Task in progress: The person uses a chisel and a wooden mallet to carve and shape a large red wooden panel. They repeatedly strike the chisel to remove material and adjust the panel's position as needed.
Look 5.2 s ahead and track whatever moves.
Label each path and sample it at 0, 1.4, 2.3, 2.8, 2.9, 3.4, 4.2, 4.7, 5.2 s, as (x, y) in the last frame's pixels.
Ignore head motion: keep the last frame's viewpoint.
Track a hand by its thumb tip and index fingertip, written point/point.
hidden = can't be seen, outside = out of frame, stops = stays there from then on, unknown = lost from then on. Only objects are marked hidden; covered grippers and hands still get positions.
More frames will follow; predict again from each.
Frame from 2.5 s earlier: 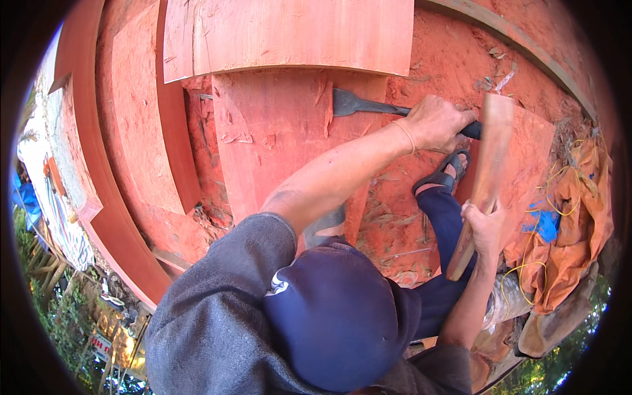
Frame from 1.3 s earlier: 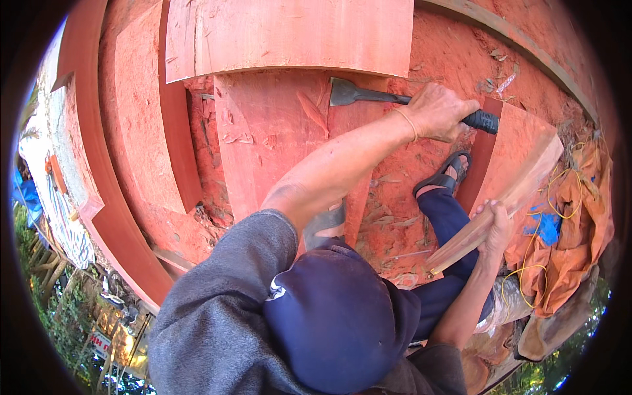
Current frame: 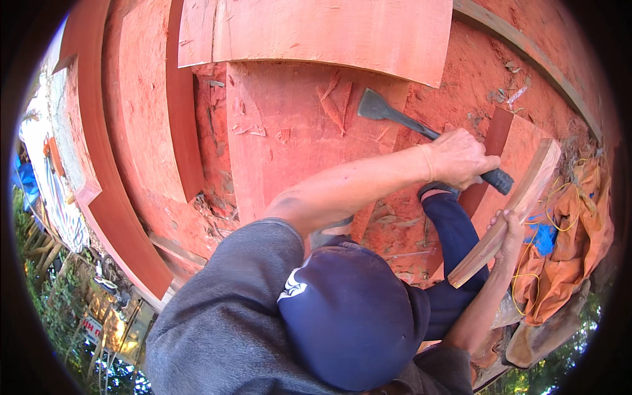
wide metal chisel with black handle: (425, 130) (405, 124) (412, 111) (406, 108) (407, 110) (418, 117) (412, 114) (407, 111) (412, 112)
wooden mallet (long wood club): (513, 213) (492, 225) (490, 222) (500, 214) (502, 224) (503, 230) (493, 202) (488, 212) (506, 219)
left hand: (472, 181)/(484, 164) (460, 160)/(476, 141) (464, 154)/(485, 135) (466, 147)/(484, 127) (468, 155)/(487, 133) (476, 166)/(495, 143) (465, 152)/(483, 132) (466, 151)/(480, 131) (470, 151)/(486, 132)
right hand: (506, 211)/(503, 209) (475, 220)/(476, 215) (477, 222)/(474, 219) (488, 216)/(486, 214) (499, 216)/(492, 212) (505, 219)/(500, 215) (484, 210)/(484, 211) (476, 219)/(476, 216) (498, 213)/(494, 211)

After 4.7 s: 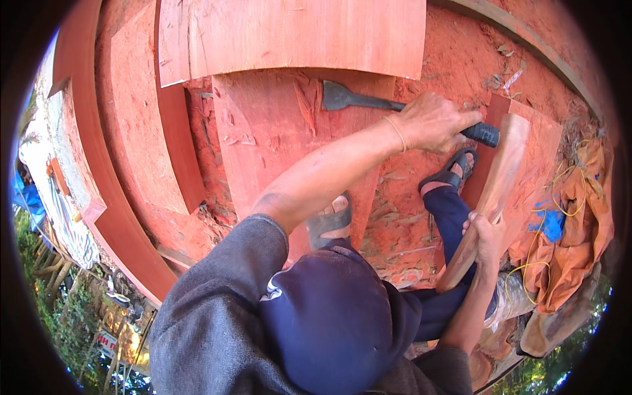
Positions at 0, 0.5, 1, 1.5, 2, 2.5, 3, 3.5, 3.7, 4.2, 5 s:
wide metal chisel with black handle: (397, 107) (403, 107) (375, 95) (404, 146) (410, 135) (396, 126) (398, 120) (394, 120) (389, 122) (385, 139) (399, 111)
wooden mallet (long wood club): (491, 204) (510, 210) (486, 200) (504, 221) (499, 220) (493, 205) (494, 200) (495, 208) (486, 204) (487, 215) (493, 209)
left hand: (462, 143)/(475, 121) (466, 142)/(482, 121) (445, 127)/(460, 105) (463, 197)/(486, 178) (467, 171)/(481, 151) (462, 162)/(476, 139) (468, 150)/(480, 125) (456, 146)/(473, 122) (451, 150)/(470, 128) (445, 175)/(466, 153) (469, 151)/(483, 122)
right hand: (478, 212)/(478, 209) (501, 204)/(497, 202) (473, 211)/(476, 207) (499, 217)/(496, 214) (493, 215)/(486, 212) (480, 216)/(480, 213) (476, 212)/(479, 207) (479, 207)/(478, 205) (474, 210)/(477, 206) (476, 216)/(474, 213) (478, 207)/(477, 203)

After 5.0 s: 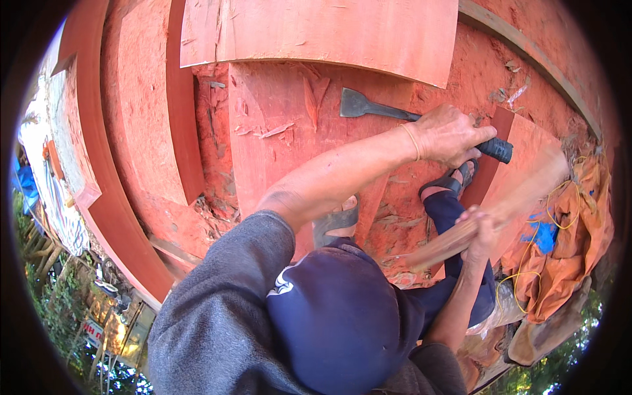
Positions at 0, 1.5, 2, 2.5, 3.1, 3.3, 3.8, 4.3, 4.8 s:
wide metal chisel with black handle: (412, 117) (408, 106) (405, 107) (401, 98) (386, 115) (404, 107) (420, 107) (416, 99) (407, 104)
wooden mallet (long wood club): (494, 215) (489, 200) (497, 214) (482, 197) (486, 205) (495, 217) (501, 227) (508, 211) (514, 212)
left hand: (476, 159)/(491, 133) (470, 152)/(490, 132) (458, 148)/(476, 132) (456, 138)/(473, 121) (440, 156)/(468, 140) (458, 154)/(486, 137) (481, 154)/(499, 133) (476, 138)/(492, 120) (465, 147)/(485, 126)
right hand: (480, 213)/(478, 209) (482, 205)/(480, 204) (483, 213)/(484, 212) (475, 203)/(475, 201) (473, 215)/(475, 209) (484, 217)/(480, 214) (495, 222)/(490, 223) (494, 208)/(492, 206) (513, 205)/(504, 201)

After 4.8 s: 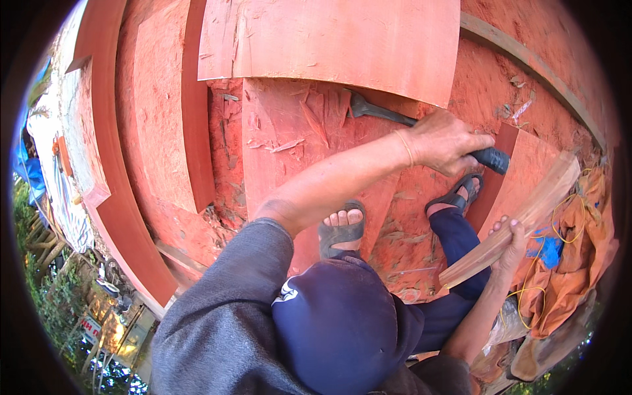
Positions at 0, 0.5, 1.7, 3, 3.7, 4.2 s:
wide metal chisel with black handle: (413, 122) (412, 117) (404, 112) (399, 112) (353, 167) (407, 162)
wooden mallet (long wood club): (516, 227) (507, 221) (503, 209) (494, 223) (485, 225) (493, 236)
left hand: (468, 163)/(488, 143) (474, 155)/(490, 136) (463, 145)/(474, 127) (461, 152)/(465, 128) (412, 212)/(433, 192) (466, 217)/(480, 187)
right hand: (515, 220)/(507, 217) (498, 215)/(496, 216) (495, 206)/(493, 206) (484, 220)/(483, 217) (472, 228)/(473, 225) (488, 228)/(484, 228)

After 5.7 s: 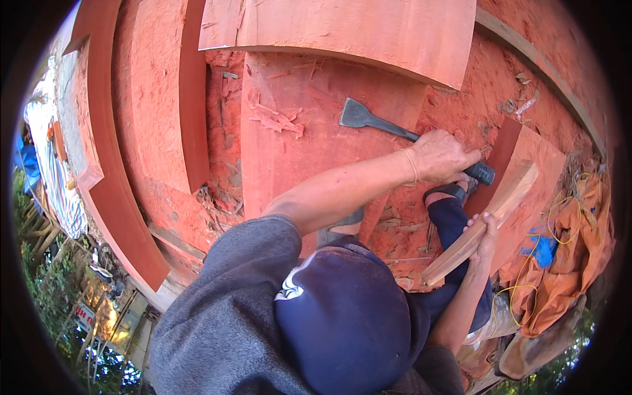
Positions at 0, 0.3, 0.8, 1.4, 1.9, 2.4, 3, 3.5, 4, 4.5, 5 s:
wide metal chisel with black handle: (412, 136) (415, 131) (409, 126) (406, 142) (411, 138) (401, 137) (405, 134) (398, 132) (396, 128) (405, 139) (402, 126)
wooden mallet (long wood club): (486, 223) (487, 218) (486, 216) (495, 230) (485, 219) (483, 225) (486, 218) (473, 215) (479, 220) (485, 226) (483, 212)
left hand: (467, 186)/(474, 161) (470, 171)/(474, 149) (465, 165)/(469, 143) (462, 189)/(476, 163) (466, 181)/(475, 155) (456, 181)/(470, 157) (461, 176)/(475, 152) (453, 172)/(466, 150) (449, 164)/(466, 142) (455, 186)/(476, 165) (459, 170)/(476, 148)
right hand: (486, 212)/(480, 213) (477, 219)/(475, 218) (471, 219)/(473, 217) (484, 226)/(479, 226) (473, 223)/(471, 222) (470, 229)/(469, 226) (470, 220)/(472, 217) (458, 227)/(461, 220) (461, 220)/(462, 215) (474, 227)/(472, 224) (467, 216)/(469, 214)

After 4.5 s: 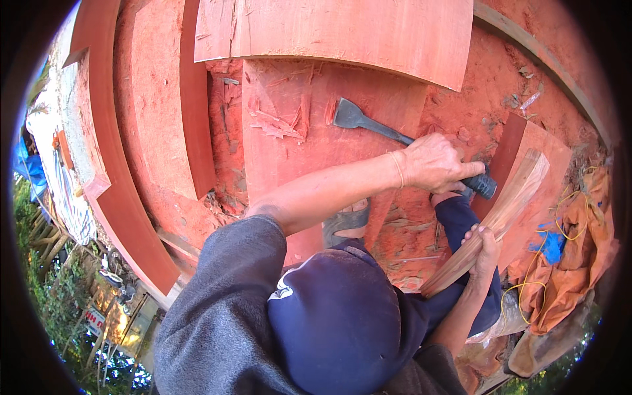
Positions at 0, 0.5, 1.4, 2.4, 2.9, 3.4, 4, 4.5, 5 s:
wide metal chisel with black handle: (408, 141) (404, 127) (394, 119) (398, 109) (393, 103) (402, 111) (401, 98) (407, 108) (401, 100)
wooden mallet (long wood club): (492, 226) (489, 212) (480, 208) (481, 201) (486, 212) (488, 216) (483, 201) (507, 222) (484, 202)
left hand: (460, 187)/(480, 165) (464, 170)/(480, 148) (455, 158)/(474, 135) (458, 156)/(478, 135) (454, 147)/(471, 125) (453, 163)/(478, 144) (461, 146)/(477, 124) (468, 159)/(490, 138) (464, 148)/(481, 128)
right hand: (480, 227)/(478, 224) (473, 216)/(475, 214) (463, 219)/(466, 213) (479, 206)/(477, 205) (468, 212)/(468, 209) (476, 216)/(473, 215) (468, 213)/(473, 206) (503, 211)/(497, 208) (471, 207)/(472, 202)

